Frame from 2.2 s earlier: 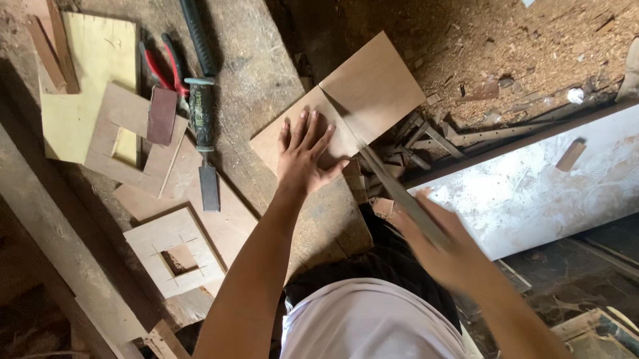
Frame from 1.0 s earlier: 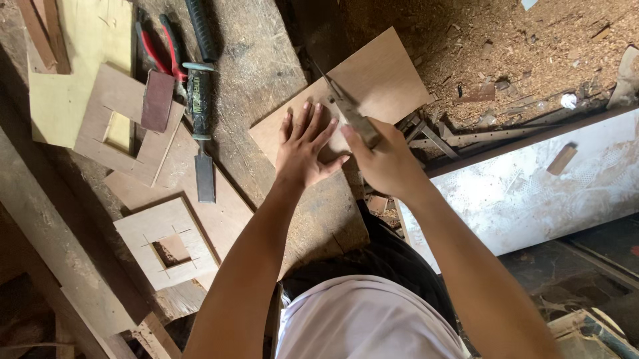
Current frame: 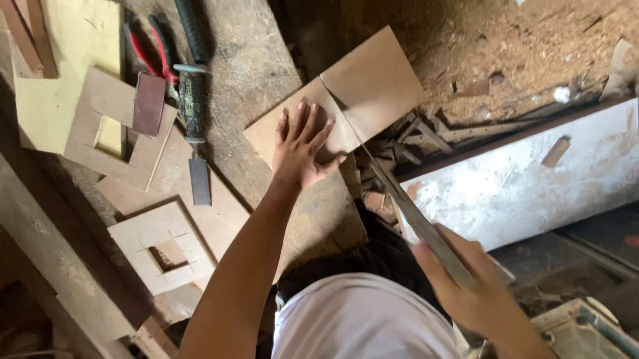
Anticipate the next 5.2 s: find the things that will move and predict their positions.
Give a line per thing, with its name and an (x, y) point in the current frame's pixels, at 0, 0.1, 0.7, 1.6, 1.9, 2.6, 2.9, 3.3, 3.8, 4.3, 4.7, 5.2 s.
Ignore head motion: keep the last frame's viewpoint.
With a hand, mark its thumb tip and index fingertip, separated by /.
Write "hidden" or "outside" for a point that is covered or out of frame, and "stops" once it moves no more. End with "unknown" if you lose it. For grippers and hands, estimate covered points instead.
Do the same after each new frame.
hand saw with wooden handle: (387, 177) (393, 187) (388, 174) (355, 136) (363, 165) (370, 165) (364, 164) (356, 155) (357, 161) (384, 197) (361, 142) (368, 171)
rectangular plywood board: (336, 110) (340, 114) (337, 110) (345, 129) (352, 156) (353, 150) (352, 148) (349, 145) (348, 149) (350, 148) (352, 142) (348, 146)
left hand: (346, 162)/(334, 121) (347, 163)/(335, 123) (348, 161)/(335, 123) (348, 181)/(338, 133) (349, 202)/(342, 156) (339, 208)/(342, 154) (341, 206)/(340, 153) (339, 196)/(345, 165) (343, 201)/(343, 170) (344, 200)/(344, 172) stops
right hand: (408, 239)/(412, 242) (415, 244)/(418, 247) (428, 253)/(426, 259) (364, 199)/(368, 201) (380, 222)/(377, 222) (382, 213)/(376, 212) (372, 211)/(369, 210) (365, 200)/(364, 202) (363, 198)/(365, 191) (403, 251)/(398, 256) (366, 179)/(371, 168) (375, 208)/(372, 193)

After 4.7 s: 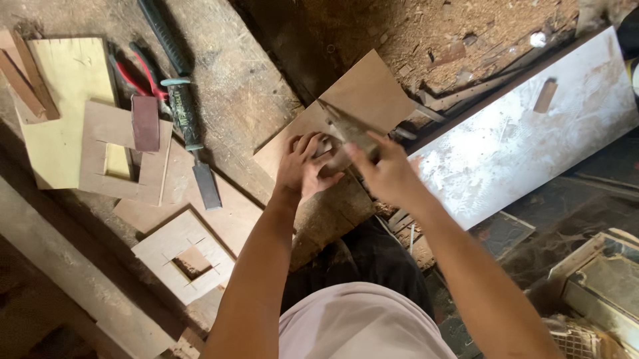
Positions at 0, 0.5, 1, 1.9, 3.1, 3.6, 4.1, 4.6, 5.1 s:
hand saw with wooden handle: (337, 120) (350, 145) (374, 181) (327, 117) (362, 154) (379, 179) (354, 153) (327, 122) (366, 166)
right hand: (349, 153)/(355, 143) (362, 178)/(359, 167) (397, 224)/(396, 223) (343, 150)/(342, 140) (392, 190)/(386, 183) (407, 236)/(404, 231) (370, 190)/(367, 190) (331, 146)/(330, 146) (392, 219)/(390, 218)

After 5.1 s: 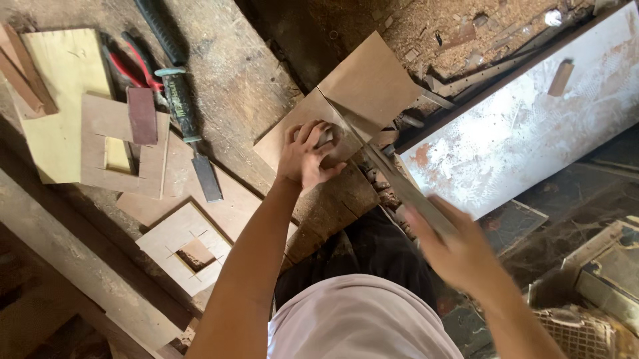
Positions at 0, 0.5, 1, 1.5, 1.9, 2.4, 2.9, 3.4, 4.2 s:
hand saw with wooden handle: (373, 158) (368, 154) (335, 114) (358, 136) (394, 173) (360, 136) (340, 117) (373, 169) (367, 141)
right hand: (400, 214)/(398, 212) (397, 207)/(395, 207) (351, 146)/(349, 139) (377, 175)/(374, 176) (426, 231)/(423, 232) (376, 176)/(372, 171) (355, 158)/(354, 154) (401, 222)/(401, 221) (400, 186)/(397, 186)

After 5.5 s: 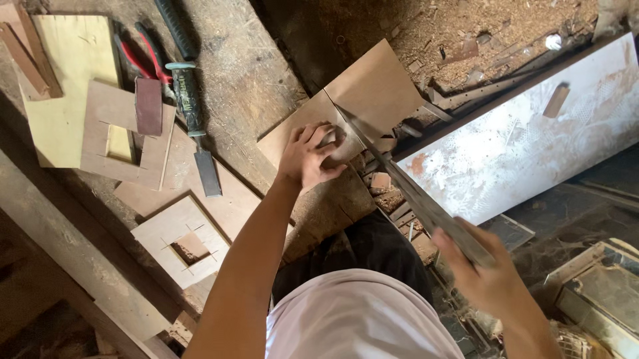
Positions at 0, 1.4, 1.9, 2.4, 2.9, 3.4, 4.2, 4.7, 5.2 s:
hand saw with wooden handle: (394, 174) (395, 178) (381, 161) (336, 105) (381, 147) (391, 163) (383, 166) (370, 146) (342, 105)
right hand: (433, 234)/(428, 235) (422, 233)/(419, 230) (407, 210)/(402, 210) (349, 141)/(353, 147) (411, 195)/(409, 191) (419, 216)/(413, 218) (407, 224)/(405, 223) (388, 186)/(386, 185) (361, 145)/(358, 130)

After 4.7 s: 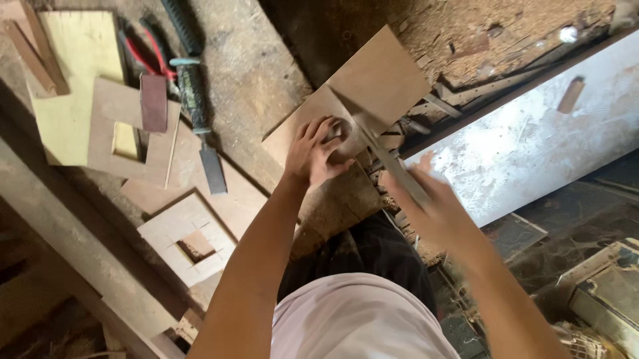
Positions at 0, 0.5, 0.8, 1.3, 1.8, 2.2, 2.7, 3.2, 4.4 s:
hand saw with wooden handle: (373, 143) (346, 101) (394, 174) (352, 125) (352, 114) (414, 195) (365, 130) (364, 128) (400, 175)
left hand: (351, 162)/(345, 138) (347, 167)/(342, 143) (346, 166)/(340, 142) (347, 165)/(342, 138) (349, 163)/(342, 142) (352, 165)/(346, 140) (351, 166)/(347, 141) (348, 161)/(344, 135) (348, 175)/(326, 108)
right hand: (392, 183)/(390, 182) (364, 141)/(362, 126) (423, 236)/(416, 228) (370, 165)/(371, 166) (364, 149)/(360, 140) (444, 255)/(438, 244) (379, 167)/(375, 165) (377, 165)/(377, 164) (423, 223)/(415, 223)

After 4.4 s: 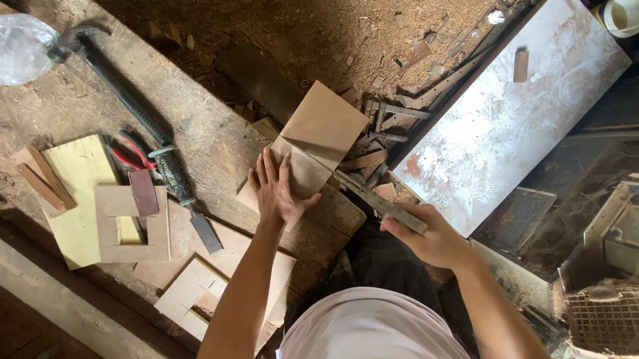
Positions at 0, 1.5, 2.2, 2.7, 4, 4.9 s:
hand saw with wooden handle: (354, 187) (348, 143) (337, 170) (335, 176) (323, 162) (365, 198)
rectangular plywood board: (304, 157) (302, 153) (303, 150) (304, 141) stops
left hand: (321, 201)/(284, 149) (335, 190)/(312, 153) (324, 191)/(290, 148) (326, 185)/(295, 142) (320, 181)/(297, 144) (321, 180)/(298, 143)
right hand: (385, 225)/(384, 227) (385, 201)/(380, 205) (375, 215)/(372, 220) (365, 220)/(363, 222) (350, 201)/(351, 199) (399, 241)/(396, 240)

